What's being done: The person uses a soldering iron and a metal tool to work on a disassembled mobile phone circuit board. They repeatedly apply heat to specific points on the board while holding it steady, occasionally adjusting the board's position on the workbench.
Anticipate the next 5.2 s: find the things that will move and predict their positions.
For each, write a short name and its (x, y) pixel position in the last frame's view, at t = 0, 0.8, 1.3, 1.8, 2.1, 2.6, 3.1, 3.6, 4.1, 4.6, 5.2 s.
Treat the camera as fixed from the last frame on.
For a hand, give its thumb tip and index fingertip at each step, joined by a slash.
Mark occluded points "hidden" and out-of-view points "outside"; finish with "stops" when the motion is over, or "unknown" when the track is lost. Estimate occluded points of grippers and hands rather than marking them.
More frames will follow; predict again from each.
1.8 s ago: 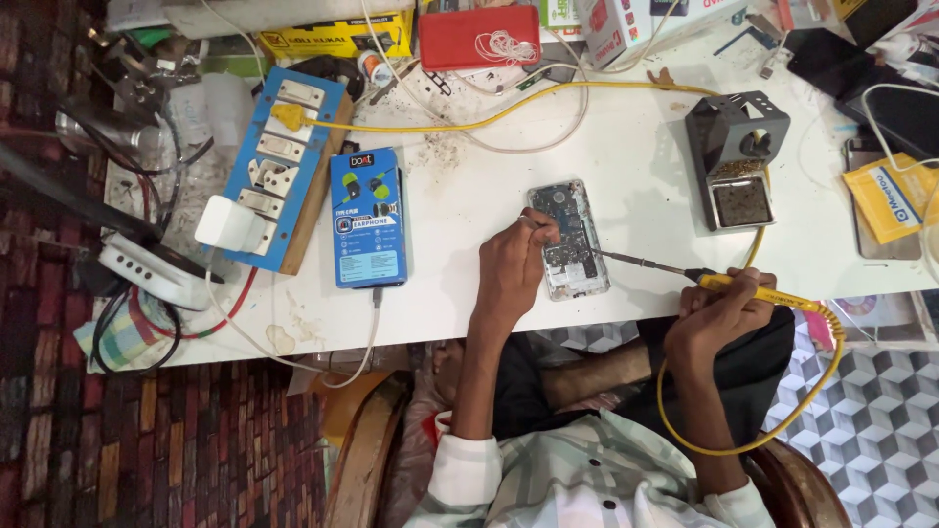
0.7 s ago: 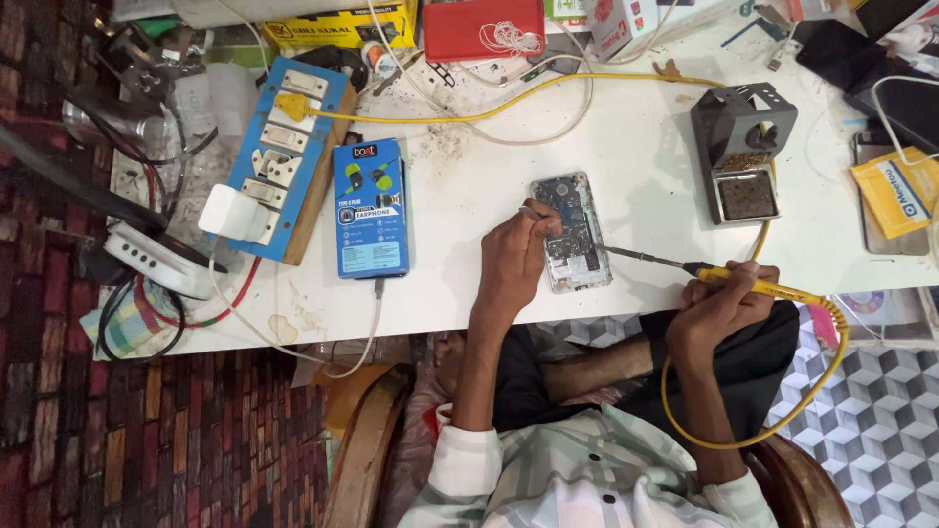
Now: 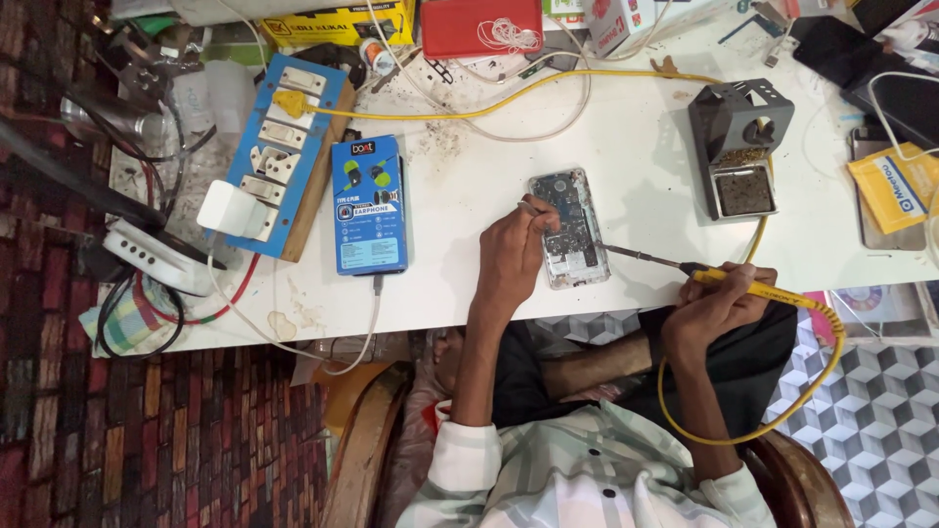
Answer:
yellow soldering iron: (709, 274) (709, 275) (707, 280) (705, 278) (703, 277) (725, 260) (717, 223) (714, 236) (706, 237) stops
right hand: (754, 269)/(732, 273) (751, 273)/(728, 277) (750, 276)/(728, 281) (748, 276)/(726, 279) (744, 273)/(722, 276) (774, 261)/(737, 257) (751, 216)/(719, 216) (747, 222)/(722, 237) (733, 221)/(709, 235) stops

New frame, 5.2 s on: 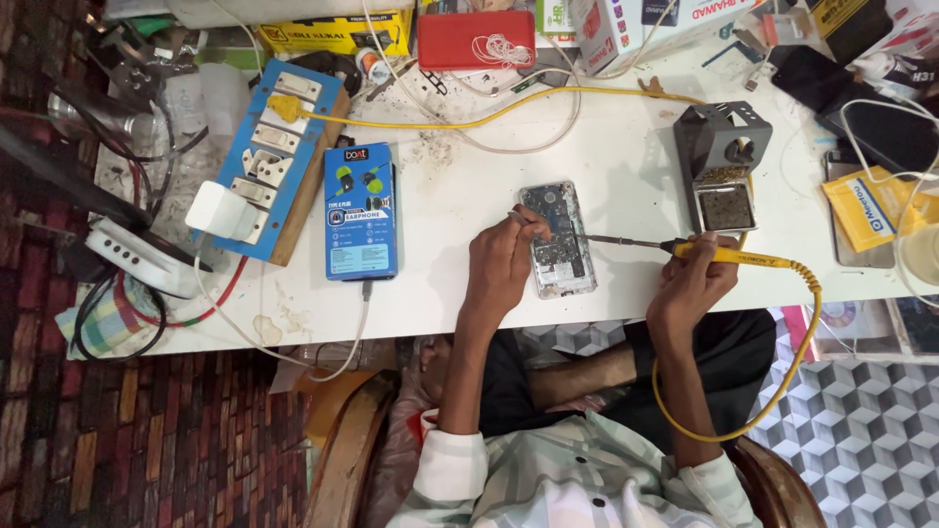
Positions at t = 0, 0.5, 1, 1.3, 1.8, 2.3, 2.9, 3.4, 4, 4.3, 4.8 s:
right hand: (713, 234)/(695, 249) (713, 238)/(693, 253) (719, 242)/(699, 252) (723, 241)/(703, 253) (737, 246)/(725, 253) (729, 248)/(712, 258) (728, 246)/(709, 257) (738, 249)/(717, 258) (732, 249)/(709, 259) stops

